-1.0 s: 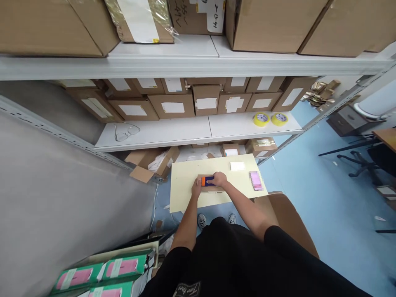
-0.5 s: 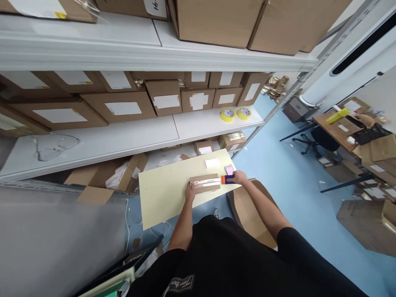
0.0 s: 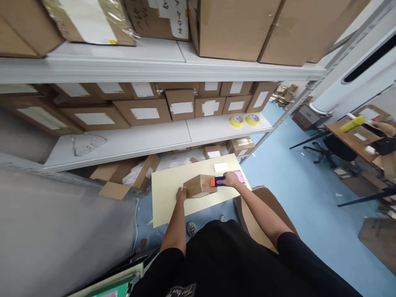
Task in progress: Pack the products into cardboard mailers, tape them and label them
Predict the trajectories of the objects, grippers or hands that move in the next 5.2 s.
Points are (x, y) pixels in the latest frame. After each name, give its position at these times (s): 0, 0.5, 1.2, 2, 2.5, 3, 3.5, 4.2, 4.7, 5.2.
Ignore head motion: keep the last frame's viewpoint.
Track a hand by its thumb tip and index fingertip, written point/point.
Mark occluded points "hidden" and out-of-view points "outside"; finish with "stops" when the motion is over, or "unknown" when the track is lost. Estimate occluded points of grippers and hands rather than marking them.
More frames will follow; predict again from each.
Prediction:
small brown cardboard mailer: (198, 186) (193, 190) (196, 187) (196, 187) (196, 183) (199, 176) stops
orange and blue tape dispenser: (218, 181) (201, 183) (210, 189) (224, 181) stops
strip of white labels: (221, 167) (221, 167) (221, 167) (221, 167) (221, 167) (221, 167) (219, 165) (223, 165) (226, 163) (228, 162)
right hand: (217, 181)/(224, 180) (199, 185)/(206, 179) (209, 191)/(213, 187) (208, 184)/(206, 181) (205, 196)/(203, 189) (216, 181)/(216, 174) (224, 170)/(223, 166) (227, 166)/(227, 161) (236, 160)/(236, 163) (235, 162)/(235, 160)

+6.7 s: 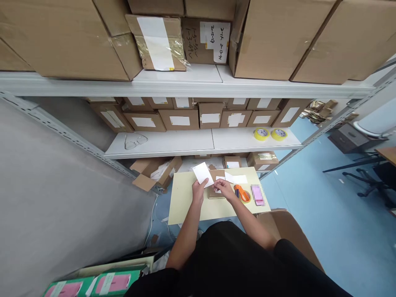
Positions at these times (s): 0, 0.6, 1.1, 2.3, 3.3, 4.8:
single white label: (203, 174) (206, 171) (206, 168) (217, 177) (165, 181) (213, 184)
left hand: (208, 178)/(206, 177) (212, 174)/(209, 174) (213, 171)/(209, 171) (218, 172)/(218, 173) (157, 185)/(161, 188) (211, 190)/(206, 190)
right hand: (214, 183)/(214, 186) (217, 179)/(217, 181) (218, 175)/(218, 177) (221, 175)/(221, 177) (206, 178)/(210, 179) (215, 190)/(216, 191)

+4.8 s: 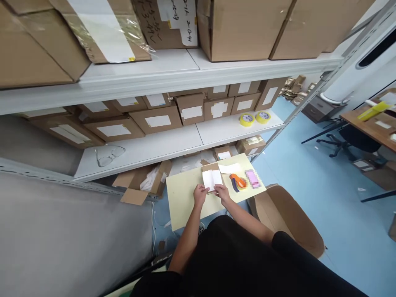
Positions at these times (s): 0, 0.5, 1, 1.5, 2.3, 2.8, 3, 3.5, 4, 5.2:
small brown cardboard mailer: (212, 177) (211, 176) (211, 177) (211, 178) (206, 174) (202, 171) (226, 168) (278, 190) (266, 203) (266, 203)

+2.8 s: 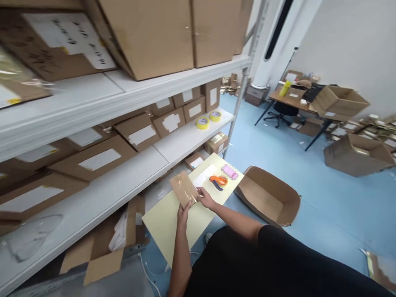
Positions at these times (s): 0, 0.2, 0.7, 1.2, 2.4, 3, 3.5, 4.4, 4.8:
small brown cardboard mailer: (184, 189) (206, 174) (257, 171) (252, 188) stops
orange and blue tape dispenser: (218, 181) (218, 181) (218, 181) (218, 181) (219, 180) (221, 177) (223, 175) (220, 170) (218, 171)
left hand: (191, 200)/(187, 196) (211, 185)/(207, 179) (266, 170)/(263, 167) (255, 156)/(249, 154) (203, 191)/(199, 187) (219, 200)/(217, 199) (213, 183)/(211, 181) (219, 175)/(221, 173) (217, 179)/(220, 177)
right hand: (196, 199)/(195, 190) (217, 185)/(218, 175) (272, 173)/(273, 168) (274, 166)/(275, 163) (220, 179)/(218, 173) unknown

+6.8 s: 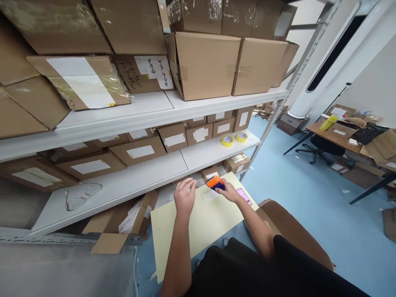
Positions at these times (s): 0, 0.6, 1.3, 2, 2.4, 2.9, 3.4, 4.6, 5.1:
orange and blue tape dispenser: (215, 183) (212, 151) stops
green and pink product box: hidden hidden hidden outside outside outside outside (192, 214) (200, 214)
left hand: (196, 184)/(198, 184) (205, 179)/(198, 171) (187, 212)/(180, 205) outside unknown
right hand: (215, 189)/(216, 182) (217, 154)/(214, 150) (208, 172)/(202, 167) outside outside outside outside (195, 223)/(198, 216) (195, 226)/(197, 217)

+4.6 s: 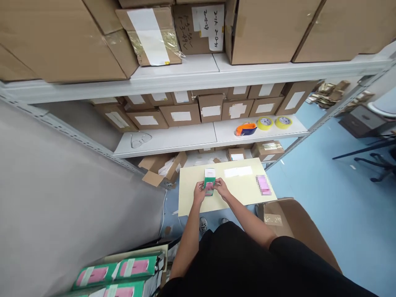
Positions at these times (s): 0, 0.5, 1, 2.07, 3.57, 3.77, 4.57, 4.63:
cream bottle with metal lid: hidden hidden hidden hidden (207, 180) (208, 176) (215, 168) (214, 168)
left hand: (209, 186)/(205, 183) (207, 191)/(206, 187) (207, 186)/(210, 177) (204, 173)/(205, 171) unknown
right hand: (212, 186)/(215, 182) (211, 189)/(214, 184) (213, 188)/(218, 179) (209, 185)/(212, 175) (208, 186)/(208, 178) (207, 180)/(210, 174) (217, 156)/(223, 156) (216, 156)/(222, 155)

